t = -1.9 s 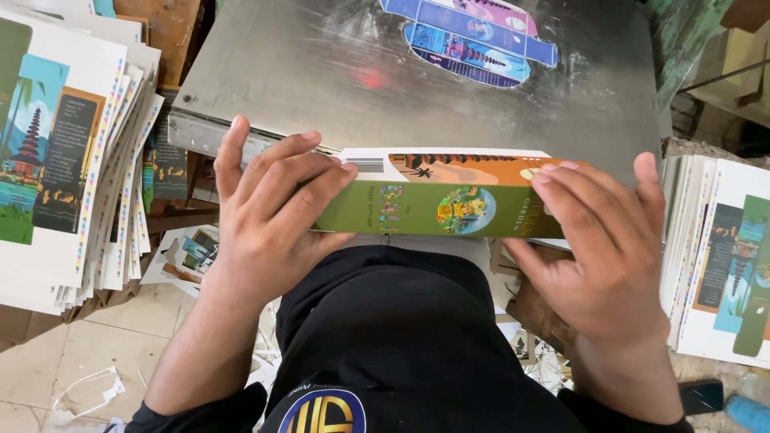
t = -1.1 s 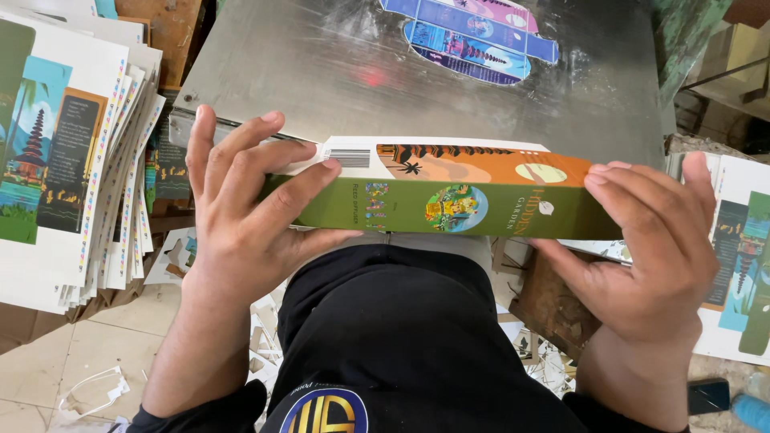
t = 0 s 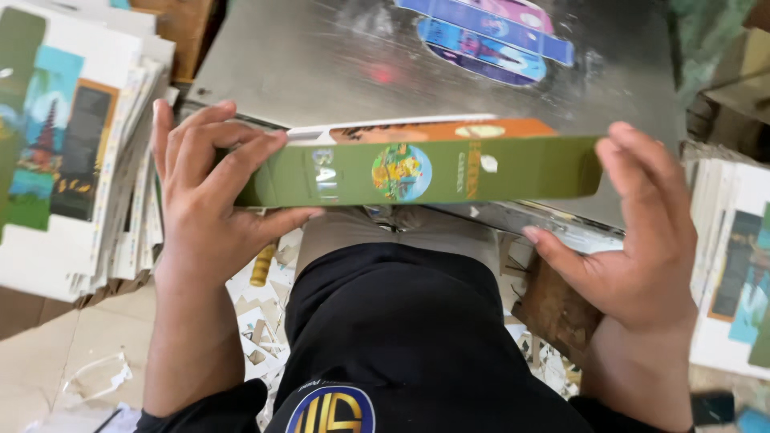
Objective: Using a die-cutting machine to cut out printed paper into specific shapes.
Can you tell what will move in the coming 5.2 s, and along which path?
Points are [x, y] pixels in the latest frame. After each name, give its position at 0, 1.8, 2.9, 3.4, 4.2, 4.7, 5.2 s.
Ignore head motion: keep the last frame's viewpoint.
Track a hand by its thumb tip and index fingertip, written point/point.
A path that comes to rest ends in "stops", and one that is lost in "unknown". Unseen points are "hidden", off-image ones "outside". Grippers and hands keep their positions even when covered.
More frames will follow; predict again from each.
green printed die-cut carton: [415, 166] hidden [56, 133] [56, 133] hidden hidden hidden
thick stack of printed sheets: [734, 265] [734, 265] hidden hidden [703, 269] [720, 281] outside
left hand: [326, 220]/[278, 147] [291, 110]/[248, 81] [545, 201]/[535, 160] [584, 204]/[581, 163] [754, 218]/[741, 176] outside outside
right hand: [533, 235]/[605, 153] [502, 178]/[531, 146] unknown

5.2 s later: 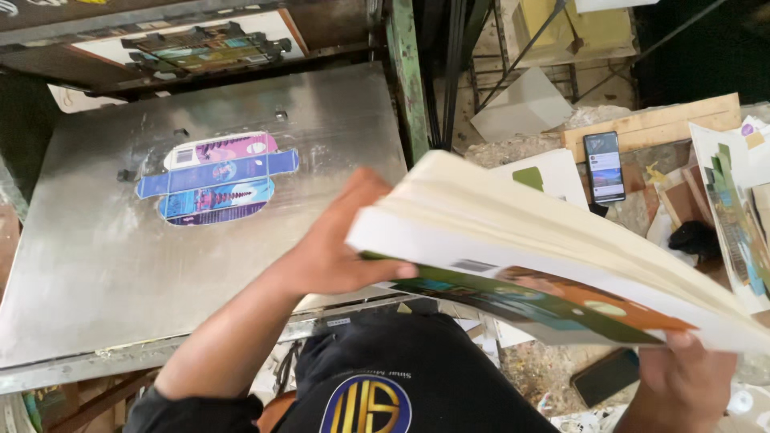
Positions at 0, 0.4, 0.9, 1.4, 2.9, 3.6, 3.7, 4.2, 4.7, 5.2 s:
thick stack of printed sheets: [553, 265] [343, 242] [312, 234] [296, 234] [303, 217] [359, 223] [354, 222] [338, 230] [383, 219] [570, 237]
left hand: [413, 276]/[407, 214] [256, 326]/[243, 292] [142, 262]/[200, 231] [131, 241]/[191, 212] [223, 274]/[200, 229] [292, 316]/[268, 279] [288, 319]/[267, 275] [198, 283]/[223, 245] [300, 285]/[267, 244] [516, 207]/[481, 164]
right hand: [672, 330]/[687, 279] [497, 291]/[514, 170] [567, 225]/[510, 174] [515, 200]/[490, 161] [468, 215]/[482, 154] [466, 247]/[475, 196] [468, 250]/[472, 194] [492, 280]/[461, 170] [501, 244]/[543, 182] [645, 304]/[622, 316]

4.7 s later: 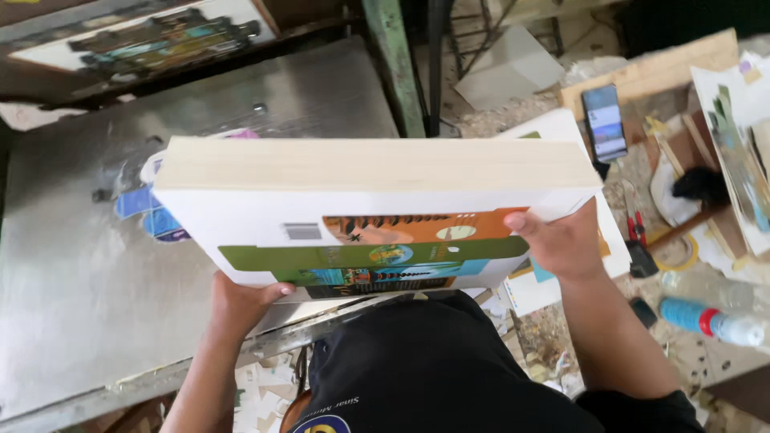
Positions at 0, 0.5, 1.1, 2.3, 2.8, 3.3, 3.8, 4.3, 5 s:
thick stack of printed sheets: [379, 216] [564, 206] [563, 205] [550, 203] [544, 195] [541, 190] [531, 182] [527, 175] [527, 175]
left hand: [301, 293]/[259, 255] [515, 182]/[472, 140] [493, 164]/[472, 132] [494, 184]/[454, 179] [484, 178]/[451, 176] [473, 169]/[442, 173] [471, 164]/[436, 161] [456, 174]/[426, 127] [345, 260]/[317, 220]
right hand: [507, 226]/[544, 155] [652, 260]/[627, 273] [624, 248]/[607, 268] [624, 253]/[629, 273] [617, 244]/[628, 268] [614, 249]/[633, 276] [615, 237]/[666, 264] [547, 236]/[585, 228] [505, 265]/[509, 257]

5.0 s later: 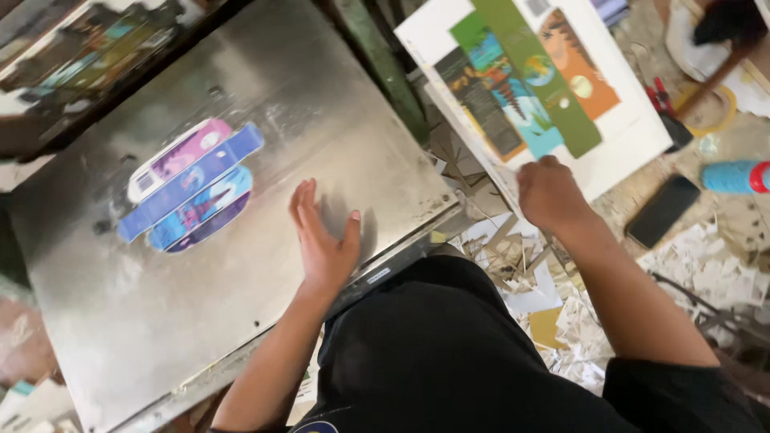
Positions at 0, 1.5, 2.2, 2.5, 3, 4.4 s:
single printed packaging sheet: [538, 79] [190, 193] [186, 194] [126, 169] hidden [207, 199]
yellow machine lever: hidden outside [281, 398] [274, 389] [238, 358] hidden
left hand: [356, 223]/[315, 189] [263, 378]/[240, 379] [261, 390]/[280, 387] [252, 379]/[252, 387] [257, 362]/[238, 371] [263, 380]/[208, 397]
right hand: [525, 185]/[528, 176] [304, 202]/[290, 185] [299, 203]/[285, 196] [212, 173]/[228, 147] [281, 312]/[260, 285] [297, 180]/[305, 165]

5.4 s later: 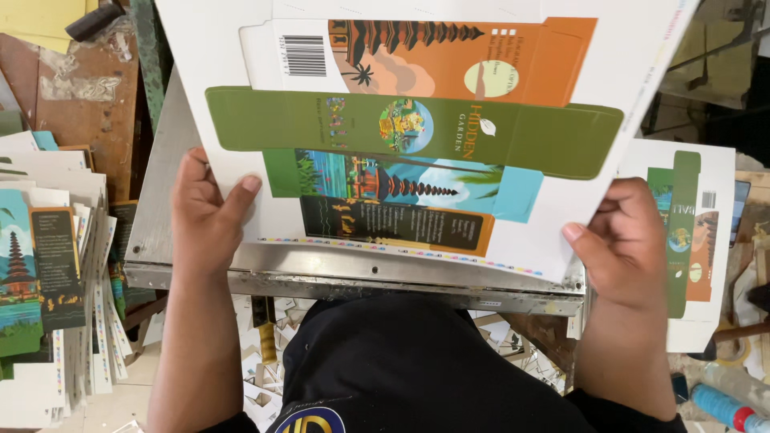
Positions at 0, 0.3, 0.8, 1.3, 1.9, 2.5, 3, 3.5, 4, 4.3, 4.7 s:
single printed packaging sheet: [415, 132] [397, 156] [385, 175] [405, 164] [419, 168] [418, 145] [404, 155] [391, 121] [387, 118] [391, 132] [393, 129]
left hand: [255, 182]/[231, 159] [217, 223]/[188, 194] [195, 247]/[162, 214] [201, 262]/[172, 231] [214, 290]/[190, 265] [251, 249]/[228, 228] [318, 176]/[303, 157] [303, 139]/[289, 120] [290, 110]/[271, 81] [289, 198]/[267, 124] [281, 211]/[260, 172]
right hand: [572, 232]/[590, 203] [605, 281]/[642, 243] [615, 299]/[655, 250] [647, 273]/[656, 219] [662, 260]/[678, 211] [590, 217]/[619, 180] [490, 216]/[501, 198] [464, 213]/[479, 168] [459, 215]/[451, 160] [461, 201]/[456, 160] [466, 205]/[462, 165]

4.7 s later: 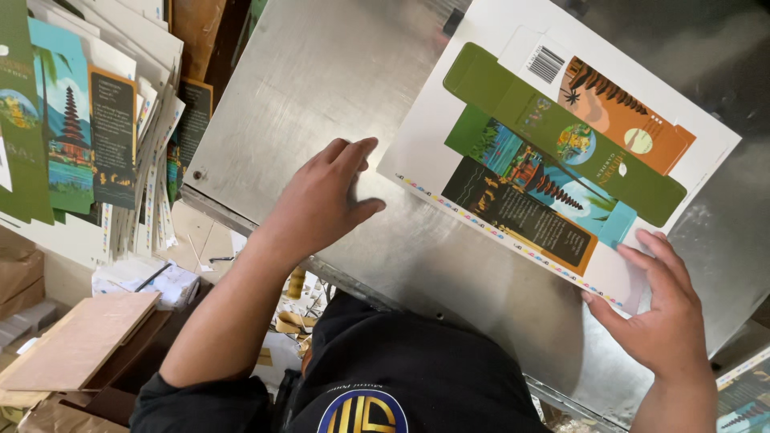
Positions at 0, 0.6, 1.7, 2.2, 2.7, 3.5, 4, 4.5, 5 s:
single printed packaging sheet: [561, 147] [556, 155] [561, 175] [566, 149] [567, 146] [573, 127] [576, 140] stops
left hand: [377, 212]/[373, 150] [392, 190]/[388, 149] [401, 188]/[396, 176] [420, 147]/[417, 103] outside [530, 8]/outside [527, 10]/outside stops

